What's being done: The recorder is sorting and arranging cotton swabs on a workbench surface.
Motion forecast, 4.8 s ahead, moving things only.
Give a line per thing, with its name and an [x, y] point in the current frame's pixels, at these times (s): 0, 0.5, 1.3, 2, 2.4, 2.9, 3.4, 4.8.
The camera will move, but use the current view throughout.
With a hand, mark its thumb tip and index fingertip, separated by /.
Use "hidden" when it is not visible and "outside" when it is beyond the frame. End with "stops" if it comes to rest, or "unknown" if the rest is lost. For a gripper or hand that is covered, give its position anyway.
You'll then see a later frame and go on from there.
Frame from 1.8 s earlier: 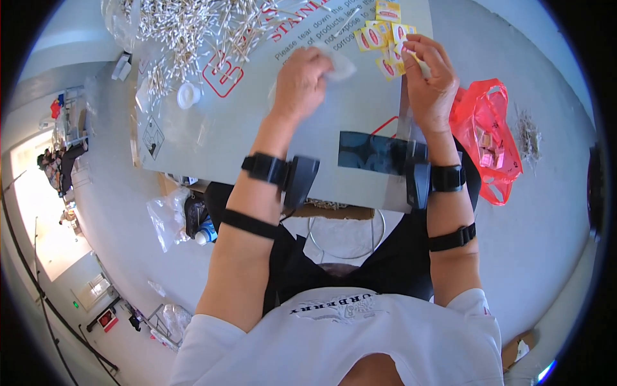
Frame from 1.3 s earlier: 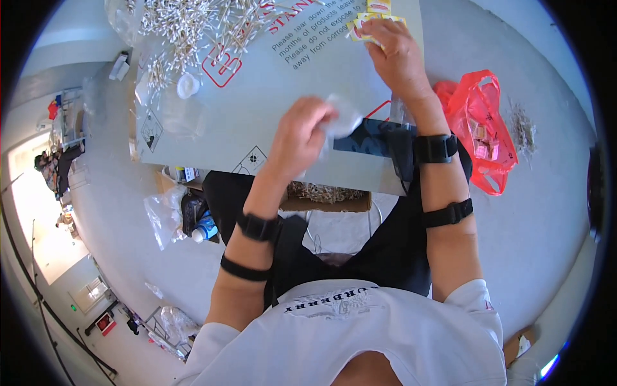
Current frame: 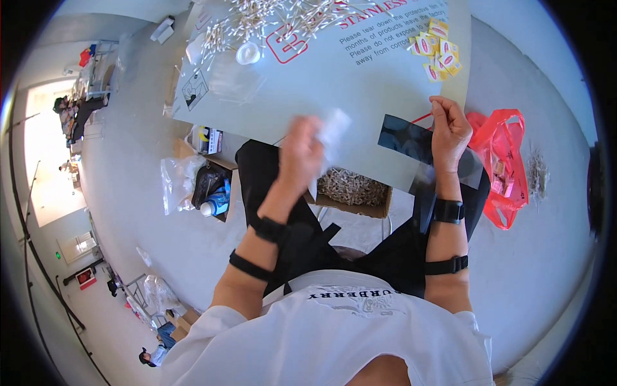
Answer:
white tissue: [332, 133] [332, 66] [342, 39] [355, 25] outside [390, 45] [359, 143] [384, 200]
left hand: [314, 142]/[317, 128] [348, 92]/[331, 68] [334, 61]/[339, 42] [348, 45]/[351, 26] [365, 13]/outside [363, 60]/[386, 50] [337, 140]/[355, 124] [359, 199]/[378, 192]
right hand: [435, 102]/[434, 101] [418, 103]/[418, 102] [415, 101]/[415, 100] [414, 99]/[414, 99] [413, 99]/[413, 99] [421, 91]/[417, 92] [436, 91]/[431, 87] [480, 103]/[474, 94]

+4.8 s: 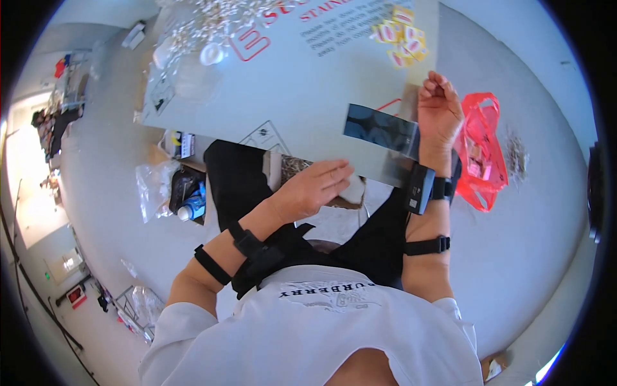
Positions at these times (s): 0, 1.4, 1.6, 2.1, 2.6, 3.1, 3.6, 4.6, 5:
white tissue: [353, 189] [203, 92] [142, 89] [149, 106] stops
left hand: [328, 190]/[346, 182] [209, 88]/[200, 86] [161, 86]/[147, 85] [179, 75]/[175, 70] [343, 141]/[355, 126] [377, 164]/[392, 131] [367, 163]/[373, 122] [343, 149]/[335, 105] [329, 152]/[329, 105]
right hand: [446, 85]/[440, 76] [395, 131]/[395, 116] [372, 128]/[370, 114] [351, 128]/[351, 122] [368, 163]/[373, 161] [399, 162]/[405, 143] [397, 159]/[404, 142] [377, 161]/[384, 143] [338, 163]/[366, 124]

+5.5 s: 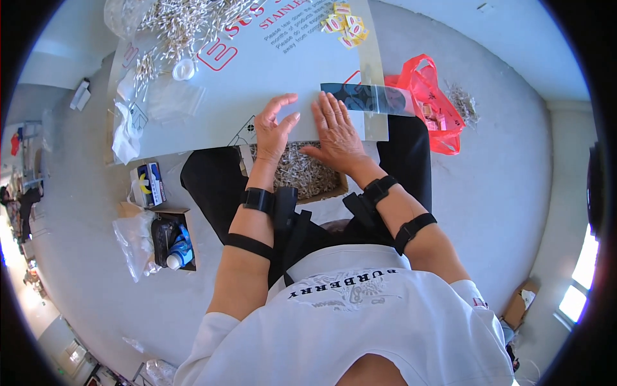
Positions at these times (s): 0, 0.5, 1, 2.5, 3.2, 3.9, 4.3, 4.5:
left hand: [297, 116]/[295, 99] [295, 118]/[295, 105] [293, 118]/[294, 109] [294, 119]/[294, 111] [293, 119]/[296, 111] [235, 58]/[228, 48] [231, 31]/[216, 21] [239, 38]/[232, 29]
right hand: [302, 151]/[315, 103] [304, 164]/[299, 117] [306, 154]/[299, 123] [331, 130]/[344, 103] [327, 141]/[334, 124] [310, 99]/[322, 96] stops

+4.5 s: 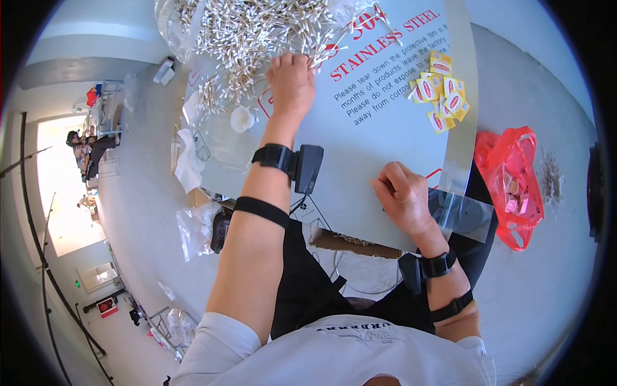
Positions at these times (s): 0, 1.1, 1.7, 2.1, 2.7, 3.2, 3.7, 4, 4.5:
bunch of cotton swabs: [308, 60] [353, 142] [365, 150] [358, 158] stops
left hand: [314, 74]/[306, 61] [323, 142]/[325, 132] [358, 170]/[356, 149] [316, 141]/[306, 123] [339, 132]/[342, 124] [349, 188]/[346, 185] [343, 113]/[339, 117] [326, 110]/[328, 107] [313, 106]/[314, 100]
right hand: [378, 183]/[388, 185] [403, 159]/[404, 157] [388, 172]/[390, 159] [376, 138]/[390, 118] [394, 145]/[397, 132] [403, 140]/[404, 131] [401, 142]/[402, 134] stops

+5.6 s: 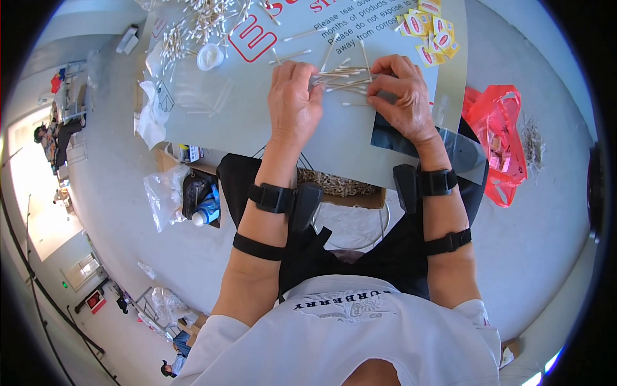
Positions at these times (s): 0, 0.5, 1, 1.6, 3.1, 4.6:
bunch of cotton swabs: [342, 80] [355, 81] [356, 86] [356, 86] [356, 101] [344, 109]
left hand: [319, 84]/[317, 77] [334, 76]/[333, 71] [344, 71]/[342, 70] [347, 179]/[344, 174] [342, 106]/[341, 90] [306, 117]/[322, 98]
right hand: [374, 97]/[375, 90] [381, 82]/[382, 73] [396, 70]/[400, 70] [377, 75]/[385, 71] [365, 93]/[367, 75] [362, 109]/[361, 99]

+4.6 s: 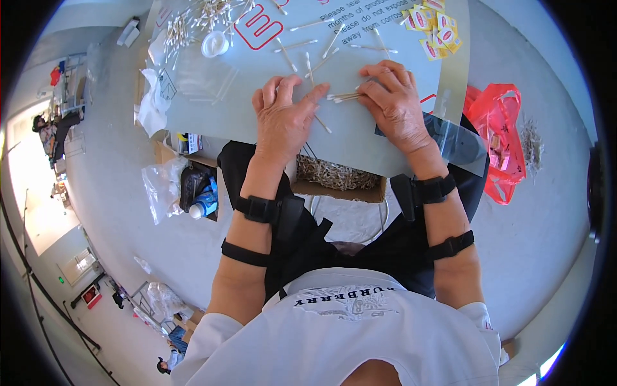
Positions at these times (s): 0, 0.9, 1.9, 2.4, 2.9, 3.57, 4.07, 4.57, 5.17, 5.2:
bunch of cotton swabs: [350, 96] [362, 80] [365, 82] [361, 79] stops
small bunch of cotton swabs: hidden hidden hidden hidden hidden hidden outside [330, 38] stops
small bunch of cotton swabs: hidden hidden hidden hidden hidden hidden hidden outside [303, 35] [301, 36]
left hand: [310, 107]/[326, 88] [322, 182]/[324, 176] [293, 75]/[282, 73] [310, 72]/[304, 57] [308, 40]/[296, 26] [282, 0]/outside [296, 9]/[292, 4] outside/[245, 2] [302, 24]/[295, 23] [300, 22]/[293, 19]
right hand: [366, 100]/[365, 89] [377, 92]/[379, 80] [377, 92]/[378, 67] [375, 96]/[373, 72] [377, 94]/[380, 71] [378, 97]/[380, 78] stops

